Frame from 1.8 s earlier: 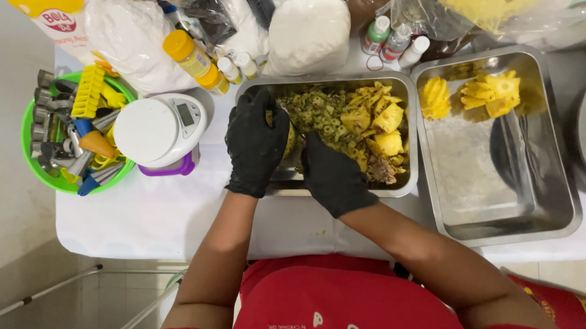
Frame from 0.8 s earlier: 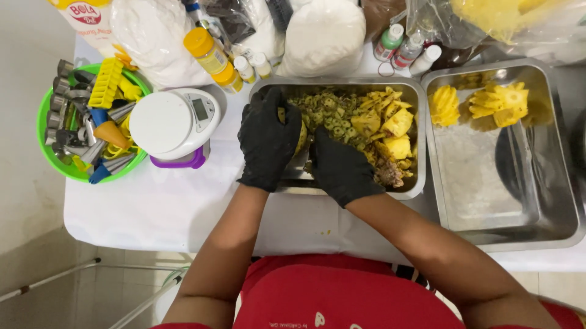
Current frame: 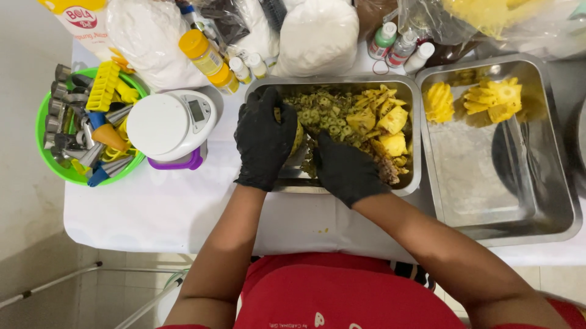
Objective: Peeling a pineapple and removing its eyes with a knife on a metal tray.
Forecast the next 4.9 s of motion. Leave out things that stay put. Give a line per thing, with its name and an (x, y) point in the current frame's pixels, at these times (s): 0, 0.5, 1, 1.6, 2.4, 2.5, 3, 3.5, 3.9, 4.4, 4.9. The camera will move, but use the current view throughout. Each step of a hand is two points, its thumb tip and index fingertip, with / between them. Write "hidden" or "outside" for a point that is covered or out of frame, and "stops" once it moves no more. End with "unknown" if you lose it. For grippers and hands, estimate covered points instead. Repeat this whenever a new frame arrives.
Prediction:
left hand: (290, 105)/(277, 89) (278, 100)/(269, 90) (269, 99)/(265, 89) (279, 105)/(263, 91) (274, 100)/(265, 94) (273, 99)/(266, 92) (275, 99)/(270, 90) (267, 101)/(280, 102) (300, 123)/(299, 110) (293, 105)/(292, 102) (294, 105)/(292, 100)
right hand: (313, 161)/(320, 125) (324, 163)/(333, 126) (313, 174)/(320, 138) (311, 174)/(318, 139) (304, 164)/(313, 128) (298, 161)/(308, 124) (299, 161)/(309, 124) (314, 175)/(326, 137) (322, 168)/(330, 134) (309, 155)/(321, 129) (304, 153)/(317, 119)

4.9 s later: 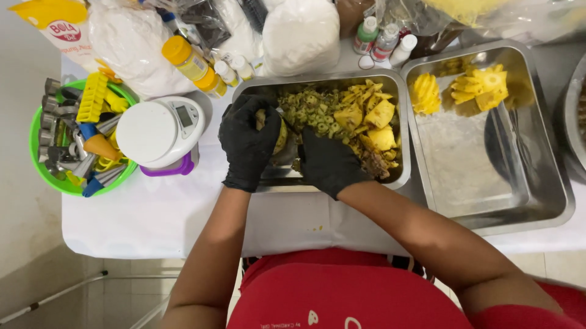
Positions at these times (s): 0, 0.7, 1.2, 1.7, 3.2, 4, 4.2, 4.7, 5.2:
whole peeled pineapple: (269, 131) (274, 128) (275, 128) (280, 130) (309, 124) (313, 119) (307, 117) (275, 143) (269, 123)
knife with wooden handle: (294, 132) (303, 137) (305, 132) (298, 131) (352, 85) (353, 76) (331, 88) (303, 118) (294, 117)
left hand: (277, 105)/(275, 100) (268, 98)/(260, 92) (263, 96)/(252, 88) (266, 97)/(253, 91) (285, 114)/(302, 104) (291, 110)/(292, 90) (298, 112)/(297, 88) (286, 141)/(281, 112) (282, 103)/(274, 89)
right hand: (294, 152)/(305, 117) (309, 163)/(315, 130) (302, 153)/(318, 130) (308, 163)/(313, 125) (335, 119)/(339, 99) (340, 100)/(348, 81) (326, 115)/(334, 85) (295, 139)/(296, 116) (284, 143)/(293, 121)

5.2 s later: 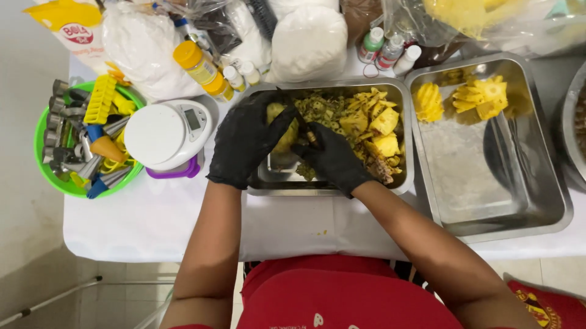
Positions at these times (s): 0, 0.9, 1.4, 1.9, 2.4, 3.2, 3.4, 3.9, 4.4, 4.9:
whole peeled pineapple: (279, 128) (283, 135) (282, 135) (283, 135) (283, 138) (285, 139) (288, 141) (286, 133) (271, 131) (280, 132)
knife with wooden handle: (301, 123) (303, 136) (297, 130) (306, 138) (314, 132) (311, 143) (307, 139) (315, 131) (372, 140) (381, 129)
left hand: (293, 109)/(284, 95) (279, 101)/(264, 93) (282, 101)/(265, 92) (281, 97)/(270, 92) (288, 106)/(283, 100) (292, 109)/(284, 96) (298, 111)/(287, 93) (279, 101)/(264, 88) (317, 141)/(353, 112) (301, 151)/(286, 91)
right hand: (291, 148)/(299, 127) (309, 160)/(317, 132) (299, 149)/(309, 124) (306, 157)/(314, 125) (312, 145)/(325, 127) (315, 163)/(324, 139) (302, 139)/(316, 119) (322, 157)/(330, 127) (388, 166)/(390, 140) (391, 156)/(402, 149)

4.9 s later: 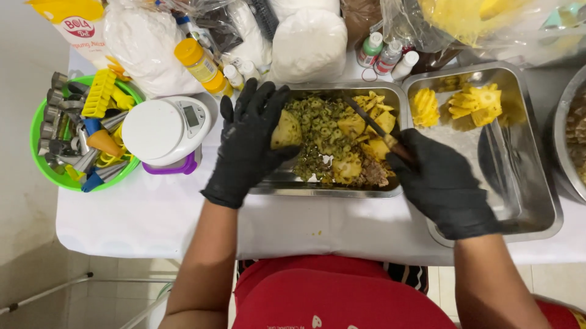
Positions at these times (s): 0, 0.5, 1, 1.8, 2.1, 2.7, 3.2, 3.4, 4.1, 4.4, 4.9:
whole peeled pineapple: (279, 131) (284, 134) (281, 137) (286, 135) (283, 120) (286, 132) (273, 140) (297, 133) (322, 131) (317, 121) (312, 132)
knife with wooden handle: (379, 131) (314, 140) (298, 131) (324, 148) (337, 129) (408, 126) (361, 107) (351, 95) (379, 90) (362, 90) (357, 90)
left hand: (299, 150)/(287, 90) (286, 111)/(270, 94) (281, 109)/(258, 90) (281, 106)/(259, 90) (291, 118)/(293, 93) (298, 150)/(288, 105) (275, 139)/(254, 110) (293, 132)/(272, 94) (315, 151)/(298, 99) (307, 162)/(284, 100) (300, 139)/(297, 94)
right hand: (388, 158)/(399, 151) (322, 161)/(328, 133) (311, 156)/(314, 124) (330, 175)/(336, 144) (351, 155)/(359, 128) (426, 157)/(435, 143) (362, 141)/(374, 124) (329, 134)/(343, 110) (338, 149)/(354, 104) (335, 138)/(353, 93) (326, 156)/(342, 90)

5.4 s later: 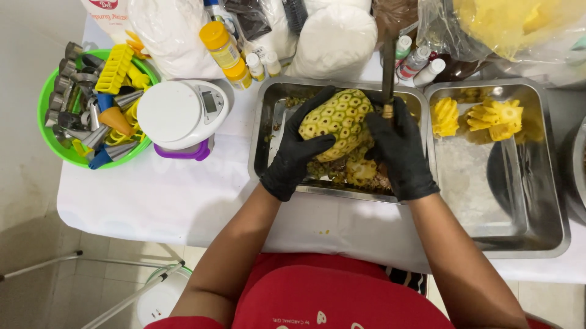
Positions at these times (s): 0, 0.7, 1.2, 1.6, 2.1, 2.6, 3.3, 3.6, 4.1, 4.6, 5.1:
knife with wooden handle: (388, 91) (395, 86) (382, 90) (360, 114) (340, 128) (398, 100) (385, 98) (389, 93) (389, 91) (390, 90) (376, 93)
left hand: (341, 144)/(327, 92) (336, 143)/(325, 92) (336, 143)/(323, 88) (330, 135)/(316, 89) (339, 137)/(321, 88) (333, 136)/(320, 89) (332, 145)/(313, 89) (333, 162)/(324, 86) (341, 171)/(326, 90) (338, 160)/(318, 84) (338, 155)/(317, 83)
right hand: (366, 114)/(377, 97) (369, 109)/(377, 96) (348, 138)/(369, 88) (335, 137)/(350, 123) (349, 132)/(358, 120) (382, 125)/(389, 112) (365, 129)/(380, 104) (359, 141)/(385, 104) (369, 118)/(389, 98) (370, 119)/(380, 108) (365, 108)/(381, 103)

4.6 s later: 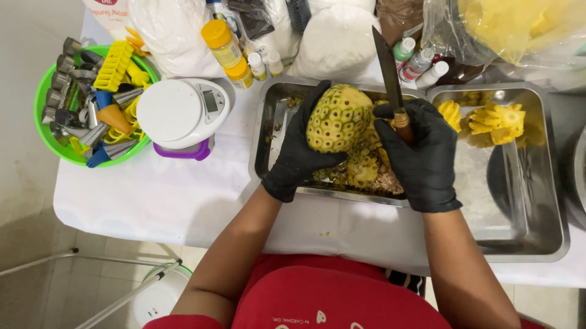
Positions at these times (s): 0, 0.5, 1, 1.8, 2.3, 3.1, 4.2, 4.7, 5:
whole peeled pineapple: (339, 120) (338, 119) (339, 109) (321, 112) (335, 103) (330, 109) (330, 113) stops
knife with wooden handle: (394, 92) (380, 95) (387, 83) (377, 87) (392, 77) (376, 108) (372, 115) (367, 116) (367, 115)
left hand: (340, 161)/(321, 85) (340, 157)/(320, 84) (329, 127)/(324, 98) (298, 98)/(321, 94) (328, 103)/(331, 77) (321, 98)/(330, 85) (321, 105)/(330, 87) (308, 100)/(331, 90) (312, 104)/(327, 86)
right hand: (373, 121)/(384, 110) (368, 109)/(384, 104) (371, 111)/(378, 93) (368, 111)/(370, 103) (378, 111)/(382, 91) (379, 137)/(385, 121) (383, 139)/(385, 125) (378, 140)/(382, 125) (376, 138)/(380, 123)

